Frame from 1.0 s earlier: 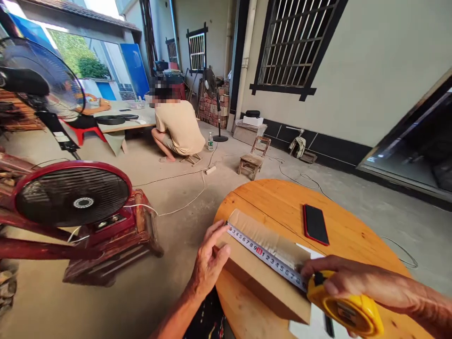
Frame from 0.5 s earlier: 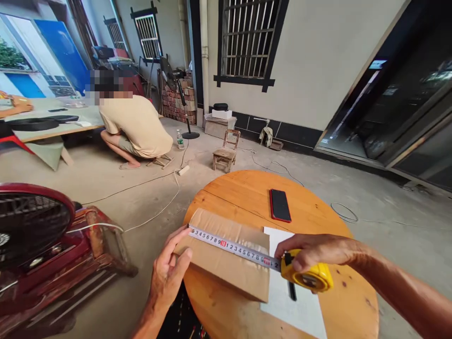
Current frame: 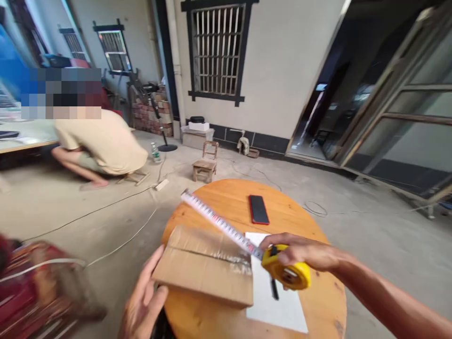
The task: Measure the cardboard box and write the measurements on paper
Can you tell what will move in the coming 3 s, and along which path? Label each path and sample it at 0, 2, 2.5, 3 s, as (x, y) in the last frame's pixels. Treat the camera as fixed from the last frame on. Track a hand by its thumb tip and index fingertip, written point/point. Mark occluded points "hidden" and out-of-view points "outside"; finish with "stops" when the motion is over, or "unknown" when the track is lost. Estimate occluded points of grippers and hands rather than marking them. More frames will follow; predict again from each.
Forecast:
brown cardboard box: (206, 267) (211, 248) stops
left hand: (162, 280)/(156, 251) (177, 269)/(169, 249) (175, 272)/(168, 250) (175, 278)/(157, 254)

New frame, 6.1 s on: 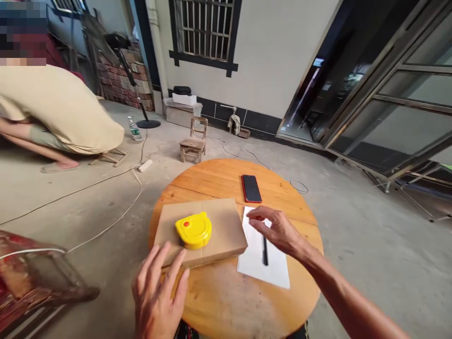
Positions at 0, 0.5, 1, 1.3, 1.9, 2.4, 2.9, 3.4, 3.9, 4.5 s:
black pen: (265, 249) (272, 251) (288, 268) (286, 273) (334, 278) (295, 265) (273, 253) (269, 256) stops
left hand: (183, 271)/(185, 252) (193, 254)/(189, 234) (250, 297)/(261, 281) (253, 304)/(262, 284) (276, 313)/(270, 292) (244, 276)/(250, 262) (245, 277)/(251, 261) (245, 278)/(252, 260) (245, 278)/(252, 260) (246, 274)/(251, 258)
right hand: (250, 221)/(246, 222) (276, 246)/(270, 250) (292, 273)/(279, 263) (294, 278)/(280, 270) (323, 264)/(307, 270) (278, 256)/(274, 262) (255, 248)/(252, 256) stops

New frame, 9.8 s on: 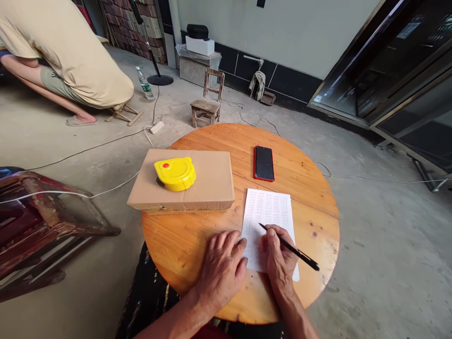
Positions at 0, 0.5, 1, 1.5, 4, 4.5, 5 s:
yellow tape measure: (176, 173) (176, 173) (176, 173) (176, 173) hidden hidden (328, 272)
black pen: (290, 247) (276, 240) (270, 235) stops
left hand: (241, 256)/(248, 242) (241, 257)/(248, 244) (242, 265)/(250, 249) (235, 272)/(247, 252) unknown
right hand: (270, 230)/(265, 230) (289, 241)/(274, 224) (286, 264)/(278, 253) (286, 264)/(283, 249) unknown

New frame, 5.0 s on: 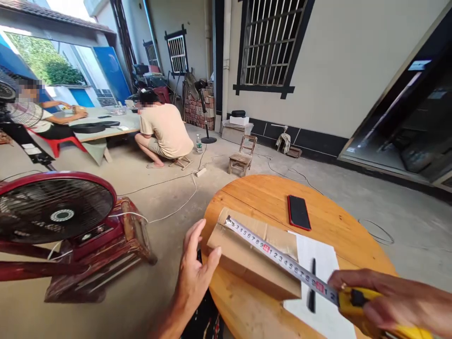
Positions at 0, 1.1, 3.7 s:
brown cardboard box: (256, 254) (258, 253) (243, 223)
yellow tape measure: (374, 315) (349, 288) hidden
left hand: (213, 245)/(204, 222) (223, 243)/(223, 228) (218, 243)/(224, 230)
right hand: (367, 313)/(331, 293) (335, 283)/(315, 281) unknown

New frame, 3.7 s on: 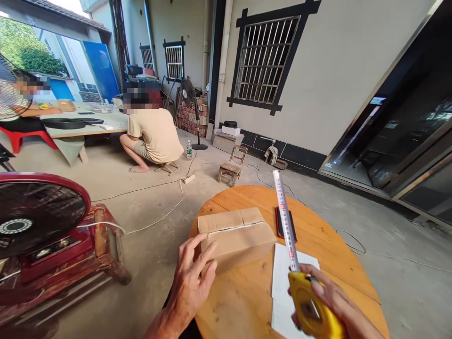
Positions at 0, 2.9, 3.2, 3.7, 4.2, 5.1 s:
yellow tape measure: hidden outside (230, 253) (234, 228) stops
black pen: (303, 299) (303, 299) (303, 299) (303, 299) outside (330, 315)
left hand: (207, 258)/(214, 244) (232, 321)/(241, 307) (221, 292)/(224, 264) (216, 255)/(219, 235) (260, 329)/(273, 313) (280, 320)/(293, 314)

